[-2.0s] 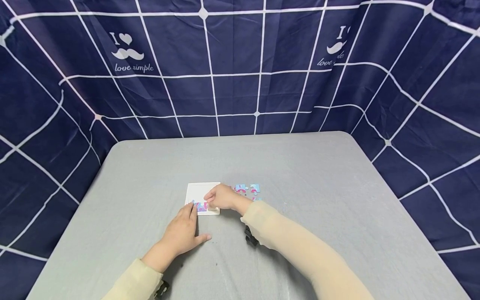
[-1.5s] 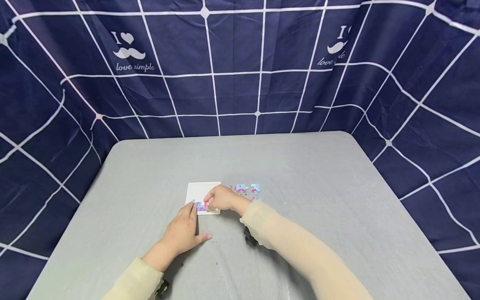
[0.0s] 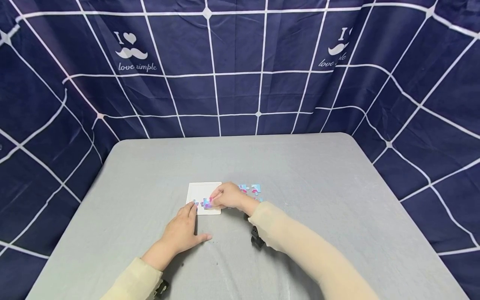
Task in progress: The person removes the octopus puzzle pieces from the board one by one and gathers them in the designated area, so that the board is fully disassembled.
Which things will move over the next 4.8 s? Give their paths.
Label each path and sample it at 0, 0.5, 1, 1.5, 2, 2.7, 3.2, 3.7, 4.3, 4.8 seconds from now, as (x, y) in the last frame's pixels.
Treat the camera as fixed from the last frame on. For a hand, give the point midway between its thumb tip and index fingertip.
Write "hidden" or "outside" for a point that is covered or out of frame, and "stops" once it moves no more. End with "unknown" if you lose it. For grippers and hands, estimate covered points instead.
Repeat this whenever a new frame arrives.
purple and pink puzzle piece: (208, 203) (216, 202) (228, 206) (235, 214) (240, 217) stops
right hand: (217, 204) (227, 202) (238, 209) (245, 215) (251, 217) (255, 217) (250, 209) (235, 205) (212, 200) (206, 198)

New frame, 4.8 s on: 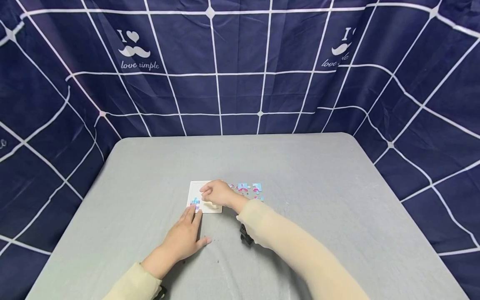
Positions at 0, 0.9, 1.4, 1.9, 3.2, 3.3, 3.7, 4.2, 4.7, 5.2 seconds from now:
light blue corner puzzle piece: (196, 203) (195, 203) (195, 203) (195, 203) (211, 197) (213, 197) (219, 201) (227, 210) (229, 214) hidden
right hand: (207, 197) (205, 200) (204, 200) (203, 202) (219, 194) (222, 194) (229, 199) (236, 208) (238, 212) unknown

